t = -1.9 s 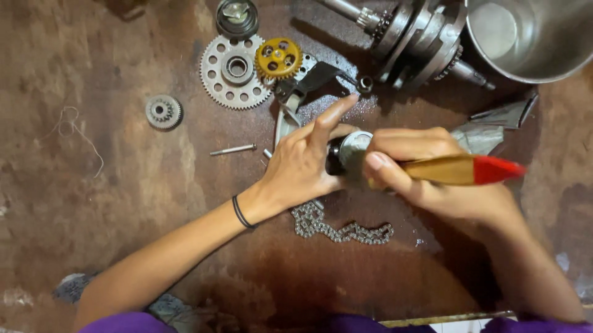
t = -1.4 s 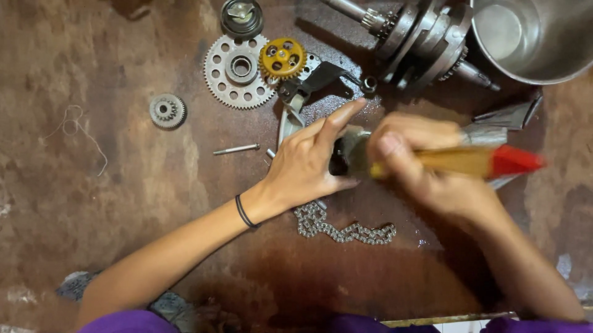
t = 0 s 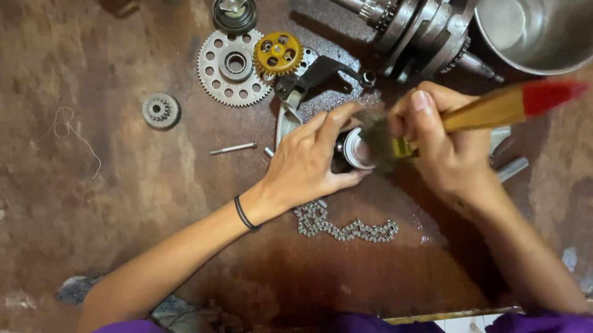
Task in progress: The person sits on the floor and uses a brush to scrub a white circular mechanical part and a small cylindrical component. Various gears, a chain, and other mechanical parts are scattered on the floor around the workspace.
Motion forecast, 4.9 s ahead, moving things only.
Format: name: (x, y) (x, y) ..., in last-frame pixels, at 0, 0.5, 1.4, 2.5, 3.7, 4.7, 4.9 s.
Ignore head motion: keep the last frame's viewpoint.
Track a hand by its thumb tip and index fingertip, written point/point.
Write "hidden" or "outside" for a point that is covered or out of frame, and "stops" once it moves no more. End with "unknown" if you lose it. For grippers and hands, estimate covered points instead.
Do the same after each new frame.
wooden brush with red-tipped handle: (463, 118) (449, 116) (450, 131) (439, 153) (441, 159) (441, 167) (444, 155)
right hand: (396, 115)/(388, 145) (396, 110)/(389, 139) (394, 115)/(383, 145) (363, 152)/(373, 144) (370, 135)/(386, 149) (370, 149)/(388, 152) (374, 146)/(395, 148)

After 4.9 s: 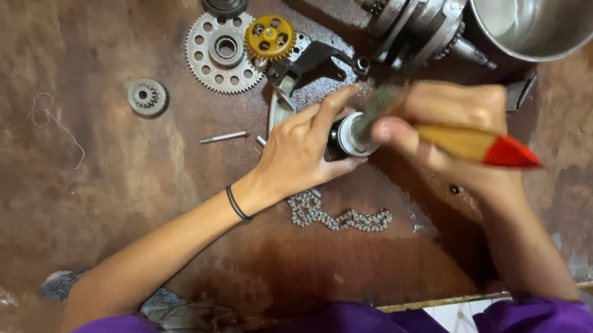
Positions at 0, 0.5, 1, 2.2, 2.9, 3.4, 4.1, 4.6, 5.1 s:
wooden brush with red-tipped handle: (445, 140) (452, 154) (457, 127) (467, 116) (444, 137) (433, 145) (450, 144) (470, 83) (457, 154)
left hand: (361, 161)/(353, 86) (356, 163)/(355, 110) (360, 161)/(352, 99) (360, 164)/(346, 77) (355, 158)/(351, 73) (349, 153)/(344, 76) (355, 160)/(349, 78) (357, 161)/(346, 79) (353, 162)/(348, 78)
right hand: (373, 131)/(394, 133) (379, 149)/(392, 145) (380, 132)/(385, 126) (390, 130)/(399, 133) (373, 134)/(389, 148) (364, 138)/(368, 141) (380, 120)/(392, 142) (385, 100)/(379, 122) (385, 163)/(380, 122)

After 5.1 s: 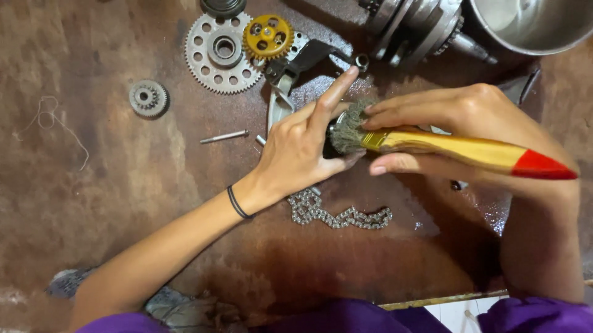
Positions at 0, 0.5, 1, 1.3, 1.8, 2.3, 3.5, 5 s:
wooden brush with red-tipped handle: (452, 148) (440, 131) (436, 171) (442, 154) (433, 145) (424, 156) (432, 159) (430, 149)
right hand: (381, 159)/(375, 118) (377, 135)/(380, 100) (389, 177)/(379, 161) (378, 142)/(377, 126) (367, 141)/(369, 124) (352, 136)/(361, 132) (364, 131)/(372, 142) (360, 113)/(364, 127)

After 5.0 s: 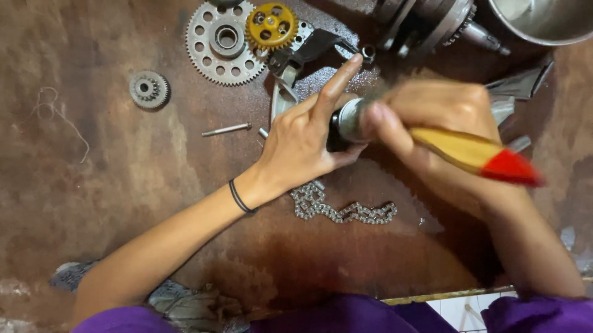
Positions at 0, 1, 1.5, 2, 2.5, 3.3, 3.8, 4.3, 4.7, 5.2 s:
wooden brush with red-tipped handle: (443, 145) (442, 137) (464, 122) (451, 125) (468, 118) (525, 71) (566, 36) (428, 126) (425, 140) (449, 97)
silver and black piston: (349, 123) (351, 125) (349, 122) (354, 124) (356, 120) (361, 128) (356, 128) (347, 125) (340, 130) (352, 122)
left hand: (360, 152)/(346, 62) (363, 147)/(343, 63) (359, 153)/(343, 64) (359, 150)/(344, 62) (359, 148)/(344, 64) (359, 150)/(370, 102) (359, 155)/(352, 68) (361, 150)/(344, 57) stops
right hand: (370, 105)/(373, 120) (371, 100)/(371, 120) (385, 91)/(381, 122) (383, 78)/(377, 106) (388, 95)/(394, 126) unknown

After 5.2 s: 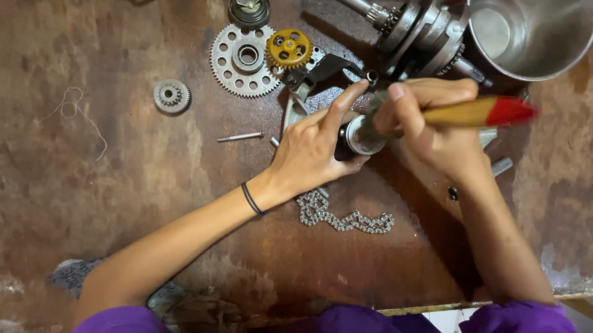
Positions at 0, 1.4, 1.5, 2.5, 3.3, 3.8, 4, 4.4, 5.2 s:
wooden brush with red-tipped handle: (447, 115) (523, 117) (525, 122) (487, 126) (486, 141) (492, 112) (484, 118) (479, 149) (473, 118)
silver and black piston: (361, 136) (360, 139) (364, 138) (366, 142) (367, 150) (363, 152) (369, 158) (363, 157) (370, 161)
left hand: (367, 163)/(356, 80) (356, 159)/(370, 108) (356, 157)/(372, 113) (366, 173)/(377, 113) (366, 178)/(371, 121) (365, 182)/(368, 126) (365, 183)/(368, 126) (366, 185)/(368, 127) (370, 187)/(364, 126)
right hand: (395, 84)/(386, 117) (452, 90)/(435, 121) (448, 95)/(431, 124) (416, 98)/(409, 141) (412, 133)/(421, 172) (428, 104)/(424, 153) (429, 89)/(418, 138) (417, 121)/(410, 157) (435, 80)/(415, 126)

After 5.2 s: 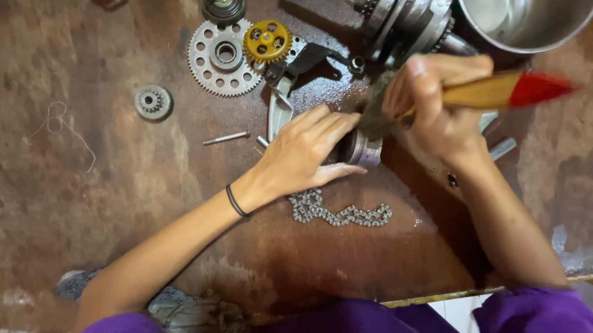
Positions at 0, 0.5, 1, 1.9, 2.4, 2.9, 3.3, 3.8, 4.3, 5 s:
wooden brush with red-tipped handle: (465, 95) (480, 81) (471, 138) (459, 150) (470, 126) (461, 126) (473, 139) (482, 128) (472, 179) (478, 116)
left hand: (362, 176)/(353, 112) (357, 175)/(350, 112) (356, 180)/(353, 119) (360, 185)/(359, 121) (359, 185)/(355, 122) (360, 184)/(359, 123) (361, 188)/(358, 126) (360, 186)/(357, 122) (348, 181)/(358, 123) (360, 189)/(356, 127)
right hand: (419, 56)/(404, 108) (426, 58)/(416, 121) (396, 125)/(416, 168) (388, 136)/(401, 175) (408, 94)/(405, 140) (399, 94)/(400, 139) (403, 120)/(416, 167) (432, 91)/(413, 141) (385, 172)/(408, 203) (413, 109)/(431, 161)

